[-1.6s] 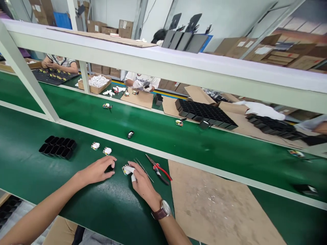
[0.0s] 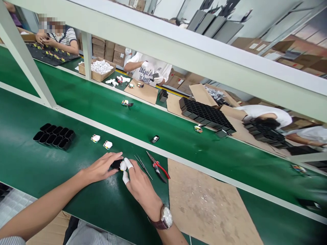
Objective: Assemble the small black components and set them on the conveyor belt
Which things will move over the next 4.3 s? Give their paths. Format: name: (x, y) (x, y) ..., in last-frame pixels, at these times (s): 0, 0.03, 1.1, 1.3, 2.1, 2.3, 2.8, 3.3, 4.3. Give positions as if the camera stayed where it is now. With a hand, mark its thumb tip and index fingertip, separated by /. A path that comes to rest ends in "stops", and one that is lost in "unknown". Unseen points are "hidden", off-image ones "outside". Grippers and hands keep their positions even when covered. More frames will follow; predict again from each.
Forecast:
black plastic housing: (117, 164) (116, 164) (115, 166) (117, 166) (117, 165) (115, 165) (114, 165) (122, 166) (141, 166)
white circuit board insert: (123, 165) (123, 165) (120, 165) (122, 164) (122, 164) (121, 164) (119, 163) (124, 164) (143, 165)
metal tweezers: (144, 167) (144, 167) (144, 167) (144, 167) (130, 167) (129, 166) (127, 167) (137, 166) (144, 168)
left hand: (116, 168)/(123, 153) (117, 168)/(123, 153) (117, 172)/(123, 154) (116, 170)/(123, 158) (118, 170)/(119, 161) (118, 170)/(120, 159) (118, 170)/(121, 160) (118, 170)/(123, 166) (121, 160)/(122, 159)
right hand: (130, 173)/(123, 165) (130, 173)/(123, 166) (123, 173)/(119, 166) (125, 171)/(123, 163) (139, 175)/(134, 177) (138, 173)/(134, 176) (136, 172)/(132, 175) (142, 167)/(137, 163) (139, 165)/(139, 156)

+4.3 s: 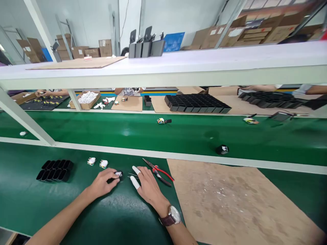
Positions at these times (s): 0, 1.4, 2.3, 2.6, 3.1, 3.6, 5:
black plastic housing: (118, 176) (99, 146) stops
black plastic housing: hidden (104, 178) (111, 182) stops
white circuit board insert: (119, 174) (99, 145) stops
white circuit board insert: (103, 163) (125, 180) (116, 182) stops
metal tweezers: (133, 175) (133, 175) (133, 175) (133, 175) (133, 175) (133, 175) (122, 181)
left hand: (116, 176)/(117, 175) (110, 176)/(108, 180) (116, 188)/(116, 167) (116, 188)/(116, 167) (116, 188)/(118, 169) (115, 189)/(116, 168) (117, 186)/(117, 179)
right hand: (134, 176)/(132, 167) (131, 183)/(124, 176) (122, 186)/(116, 178) (121, 186)/(116, 181) (120, 186)/(116, 183) (115, 188)/(113, 183) (134, 185)/(128, 184)

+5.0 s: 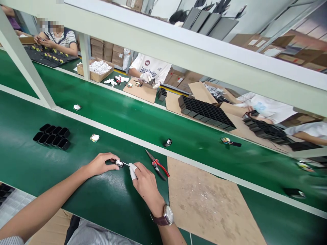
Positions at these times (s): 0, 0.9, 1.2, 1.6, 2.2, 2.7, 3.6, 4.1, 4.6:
black plastic housing: (114, 163) (112, 162) (111, 162) (111, 162) (111, 162) (111, 162) (120, 163) (130, 161) (150, 171)
white circuit board insert: (119, 163) (118, 162) (118, 162) (118, 162) (118, 162) (118, 162) (121, 162) (129, 160) hidden
metal tweezers: (127, 165) (126, 164) (125, 164) (125, 165) (125, 164) (124, 165) (150, 170) stops
left hand: (120, 168)/(120, 161) (119, 168)/(120, 162) (119, 169)/(120, 156) (119, 169)/(120, 156) (119, 169)/(120, 156) (119, 168)/(120, 156) (119, 168)/(119, 169) (120, 165)/(120, 166) (127, 159)/(123, 163)
right hand: (137, 171)/(130, 168) (135, 170)/(130, 170) (132, 167)/(127, 168) (132, 168)/(128, 169) (134, 168)/(131, 170) (133, 169)/(129, 171) (129, 168)/(124, 161) (129, 168)/(130, 155) (127, 170)/(133, 158)

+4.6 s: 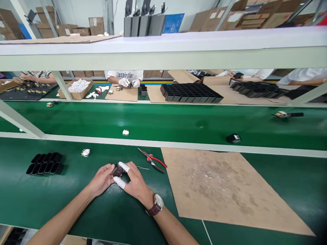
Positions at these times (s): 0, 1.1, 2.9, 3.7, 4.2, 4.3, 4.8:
black plastic housing: (118, 172) (150, 128) stops
black plastic housing: hidden (52, 164) (103, 169) (107, 171) (109, 172) stops
white circuit board insert: (126, 132) (135, 135) (119, 172) (118, 173) (121, 173) (121, 173) (111, 174)
left hand: (115, 165)/(114, 171) (58, 161)/(57, 156) (106, 173)/(105, 174) unknown
right hand: (118, 176)/(118, 163) (135, 135)/(134, 131) (121, 179)/(116, 167) (120, 182)/(120, 172) (122, 177)/(121, 170) (124, 175)/(121, 169) (117, 178)/(111, 172)

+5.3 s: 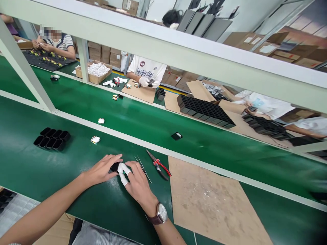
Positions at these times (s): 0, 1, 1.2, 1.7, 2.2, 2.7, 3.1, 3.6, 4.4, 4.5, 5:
black plastic housing: (115, 167) (120, 165) (120, 165) (120, 165) (128, 164) (127, 168) (127, 163) (104, 118) (122, 124) stops
black plastic housing: hidden hidden hidden hidden hidden hidden hidden hidden (98, 155) (112, 158) (117, 163)
white circuit board insert: (121, 167) (121, 164) (120, 163) (120, 163) (130, 159) (128, 160) (127, 162) (105, 117) (123, 123) stops
white circuit board insert: (101, 120) (101, 120) (121, 126) (118, 142) (111, 148) (111, 148) (111, 148) (111, 148) (123, 164) (125, 166) (127, 166)
metal tweezers: (143, 169) (141, 164) (139, 163) (139, 162) (142, 165) (147, 170) stops
left hand: (117, 172)/(123, 155) (119, 164)/(119, 165) (121, 135)/(123, 132) (120, 144)/(123, 135) (127, 166)/(128, 162) (122, 162)/(124, 162) (122, 159)/(122, 159) (102, 119)/(102, 116) (100, 162)/(97, 163) (115, 167)/(114, 165) (120, 170)/(122, 152)
right hand: (124, 173)/(120, 168) (141, 166)/(141, 158) (143, 167)/(139, 160) (144, 167)/(139, 162) (142, 168)/(141, 160) (125, 172)/(129, 158) (132, 172)/(135, 158) (139, 167)/(137, 158) (127, 166)/(124, 158) (130, 168)/(127, 161) (131, 172)/(128, 161)

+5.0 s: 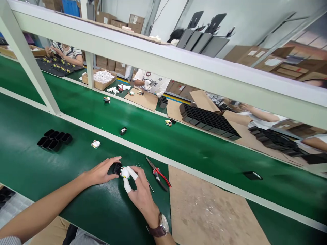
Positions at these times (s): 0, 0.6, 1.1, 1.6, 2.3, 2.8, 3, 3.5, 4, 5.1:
white circuit board insert: (125, 172) (121, 171) (119, 170) stops
metal tweezers: (146, 178) (146, 178) (146, 178) (146, 178) (136, 174) (126, 172) (124, 171) (122, 170) stops
right hand: (129, 178)/(126, 167) (124, 177)/(124, 163) (122, 179)/(122, 169) (122, 177)/(121, 169) (140, 179)/(135, 172) (135, 182)/(130, 184) (134, 181)/(128, 182) (130, 176)/(125, 179) (134, 176)/(127, 178) (127, 172)/(123, 174)

